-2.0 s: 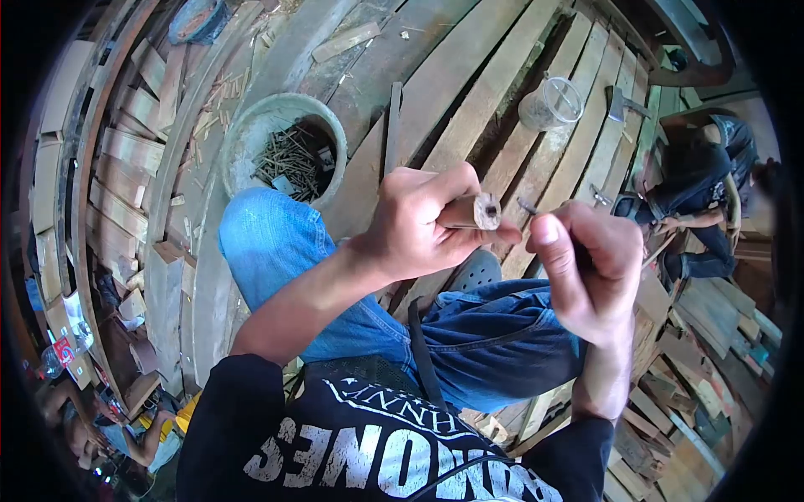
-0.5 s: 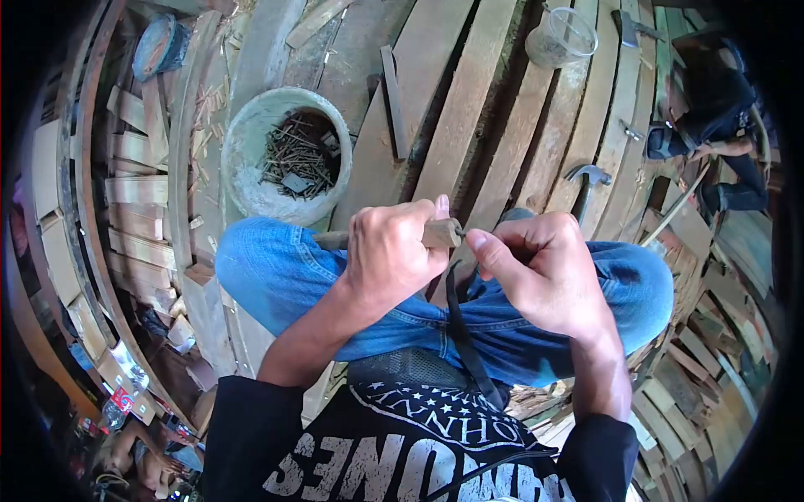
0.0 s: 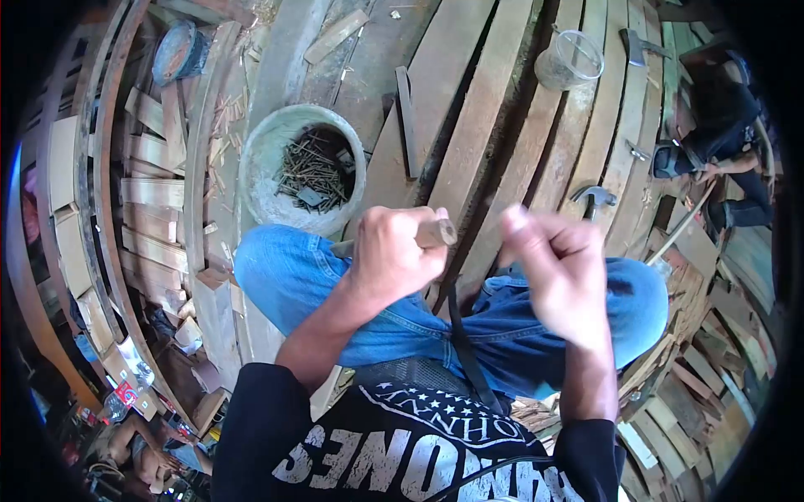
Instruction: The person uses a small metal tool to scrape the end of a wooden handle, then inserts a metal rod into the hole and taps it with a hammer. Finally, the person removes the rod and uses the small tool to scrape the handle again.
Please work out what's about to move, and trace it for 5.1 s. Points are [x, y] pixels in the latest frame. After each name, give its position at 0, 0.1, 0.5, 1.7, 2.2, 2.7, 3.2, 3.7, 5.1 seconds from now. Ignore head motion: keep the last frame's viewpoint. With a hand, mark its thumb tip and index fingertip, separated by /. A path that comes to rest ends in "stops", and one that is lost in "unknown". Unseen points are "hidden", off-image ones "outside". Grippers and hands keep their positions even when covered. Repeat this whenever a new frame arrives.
wooden handle: [402, 238] [408, 243] [404, 245] [398, 242] [390, 254] [397, 263] [400, 276] [404, 271] [419, 263]
thin metal rod: [540, 238] [504, 251] [500, 261] [515, 225] [484, 278] [505, 275] [502, 286] [484, 297] [498, 289]
left hand: [445, 216]/[423, 235] [451, 223]/[430, 239] [449, 225]/[425, 243] [436, 211]/[414, 239] [431, 225]/[407, 254] [446, 246]/[433, 262] [456, 277]/[407, 292] [443, 285]/[413, 287] [448, 275]/[435, 277]
right hand: [508, 215]/[504, 259] [480, 239]/[490, 275] [479, 249]/[496, 281] [503, 193]/[490, 252] [458, 265]/[471, 296] [474, 256]/[485, 292] [464, 277]/[484, 306] [459, 289]/[482, 312] [468, 278]/[483, 295]

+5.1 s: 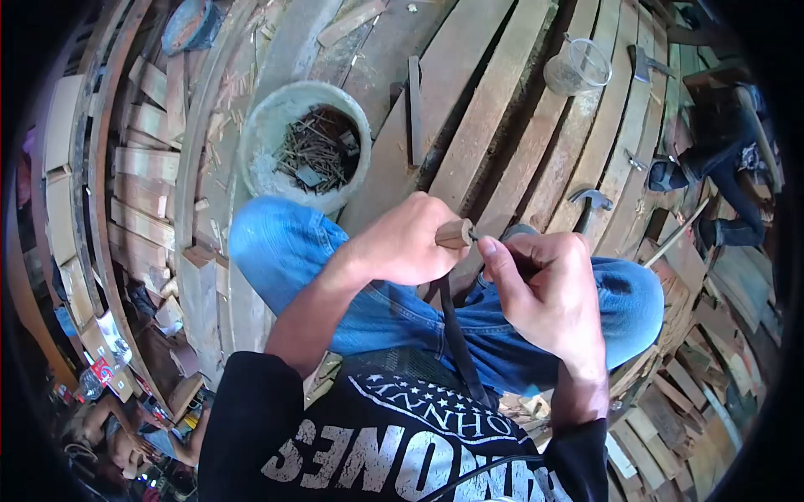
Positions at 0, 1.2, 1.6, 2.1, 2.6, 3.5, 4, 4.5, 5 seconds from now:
wooden handle: [430, 236] [422, 232] [432, 240] [439, 223] [425, 207] [430, 227] [430, 236] [434, 234] [424, 213]
thin metal rod: [515, 260] [504, 259] [510, 272] [505, 252] [520, 241] [506, 256] [515, 259] [515, 248] [526, 213]
left hand: [459, 250]/[445, 252] [456, 242]/[456, 215] [464, 259]/[444, 248] [465, 237]/[450, 236] [474, 221]/[437, 227] [482, 210]/[447, 227] [471, 229]/[455, 232] [469, 232]/[470, 215] [461, 195]/[441, 213]
right hand: [487, 246]/[499, 267] [489, 248]/[483, 239] [491, 262]/[509, 278] [494, 246]/[503, 252] [500, 228]/[506, 225] [495, 248]/[496, 235] [500, 253]/[509, 259] [501, 235]/[512, 253] [507, 194]/[508, 220]

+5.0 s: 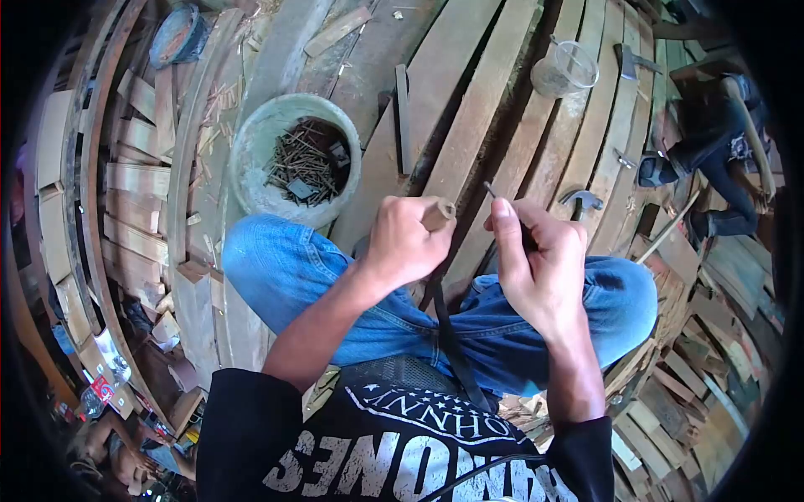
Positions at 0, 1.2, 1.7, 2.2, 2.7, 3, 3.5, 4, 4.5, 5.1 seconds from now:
wooden handle: [417, 226] [420, 224] [407, 211] [413, 233] [408, 254] [406, 246] [409, 226] [399, 230] stops
thin metal rod: [518, 223] [485, 231] [477, 226] [488, 235] [498, 247] [489, 238] [516, 182] [470, 243] [472, 245] [467, 252]
left hand: [453, 206]/[434, 225] [456, 222]/[444, 222] [443, 193]/[423, 211] [458, 219]/[440, 222] [450, 250]/[448, 242] [444, 245]/[445, 229] [439, 212]/[429, 218] [433, 210]/[410, 230] [436, 209]/[413, 229] [444, 223]/[425, 226]
right hand: [499, 206]/[501, 231] [469, 220]/[471, 235] [460, 212]/[474, 245] [479, 221]/[492, 243] [487, 247]/[509, 257] [471, 242]/[493, 254] [506, 160]/[492, 202] [454, 233]/[470, 265] [461, 238]/[477, 270] [454, 245]/[477, 266]

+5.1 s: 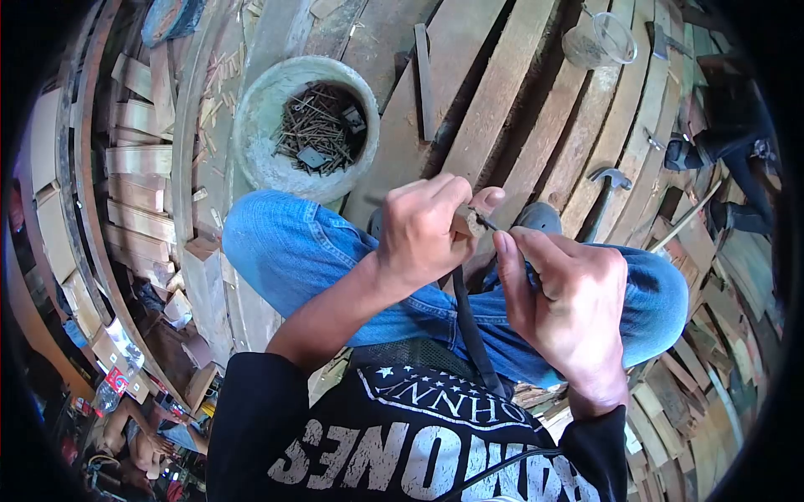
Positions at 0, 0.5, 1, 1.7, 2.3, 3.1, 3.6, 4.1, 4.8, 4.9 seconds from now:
wooden handle: [430, 216] [433, 229] [444, 217] [454, 222] [444, 211] [430, 194] [448, 188] [423, 170] [502, 170] [518, 170]
thin metal rod: [518, 251] [524, 261] [596, 190] [580, 274] [562, 268] [571, 247] [575, 233] [559, 211] [571, 182] [571, 178]
left hand: [483, 208]/[463, 211] [494, 205]/[466, 225] [490, 177]/[467, 214] [515, 220]/[490, 226] [506, 215]/[496, 211] [509, 199]/[500, 202] [523, 189]/[508, 198] [512, 170]/[491, 188] [547, 177]/[539, 174] [547, 171]/[539, 168]
right hand: [504, 243]/[528, 268] [512, 258]/[529, 272] [583, 166]/[579, 164] [565, 269]/[568, 264] [537, 267]/[553, 256] [588, 256]/[582, 239] [584, 245]/[581, 231] [561, 212]/[556, 222] [569, 190]/[573, 183] [572, 180]/[569, 172]

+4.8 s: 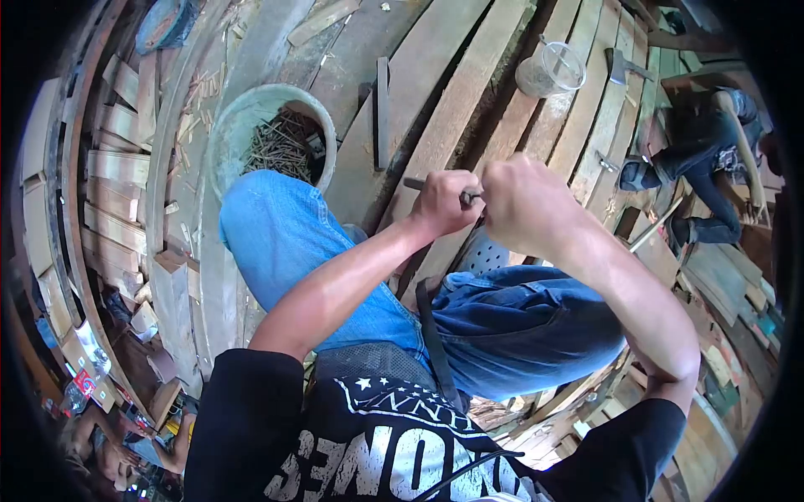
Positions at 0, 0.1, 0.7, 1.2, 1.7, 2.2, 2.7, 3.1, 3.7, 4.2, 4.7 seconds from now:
wooden handle: [440, 192] [456, 192] [517, 195] [555, 199] [569, 213] [567, 212] hidden hidden hidden hidden hidden
thin metal rod: [496, 198] [495, 195] [558, 206] [594, 214] [600, 228] stops
claw hammer: [550, 211] [550, 211] [550, 211] [550, 211] [550, 211] [550, 211] [590, 233] [677, 269] [683, 261] [685, 258] [686, 255]
left hand: [482, 198]/[474, 195] [483, 193]/[476, 190] [545, 198]/[541, 184] [573, 213]/[570, 205] [585, 231]/[593, 223] [588, 227]/[595, 221] stops
right hand: [493, 206]/[499, 199] [495, 196]/[494, 190] [550, 190]/[547, 184] [599, 217]/[600, 211] [612, 242]/[611, 239] [551, 242]/[577, 225] [563, 243]/[562, 243] [655, 318]/[634, 314] [655, 313]/[640, 314] [656, 311]/[644, 311] [654, 308]/[645, 309]

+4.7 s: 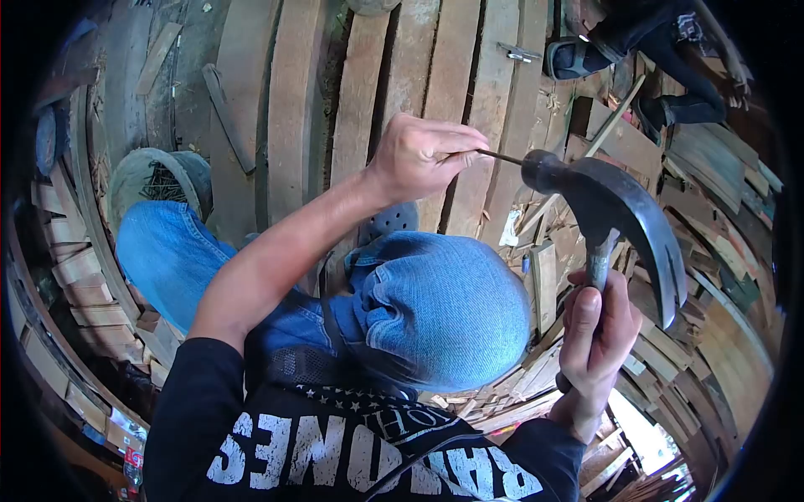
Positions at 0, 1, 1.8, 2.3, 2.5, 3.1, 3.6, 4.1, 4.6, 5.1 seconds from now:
thin metal rod: [487, 153] [498, 151] [502, 149] [505, 152] [507, 155] [500, 163] [496, 155] [514, 151] [520, 170] [515, 166]
claw hammer: [601, 251] [642, 264] [643, 247] [654, 253] [607, 205] [547, 166] [534, 170] [547, 166] [549, 189] [545, 187]
left hand: [470, 153]/[484, 145] [476, 149]/[485, 140] [473, 146]/[485, 138] [475, 147]/[488, 139] [478, 155]/[490, 146] [471, 185]/[473, 154] [461, 198]/[463, 153] [456, 177]/[476, 153] [456, 177]/[477, 154] [459, 173]/[479, 147]
right hand: [589, 287]/[582, 278] [626, 295]/[611, 280] [626, 278]/[606, 264] [638, 288]/[616, 264] [541, 217]/[575, 178] [496, 157]/[502, 149] [488, 148]/[494, 145] [528, 140]/[511, 137] [512, 162]/[509, 165] [509, 159]/[507, 162]

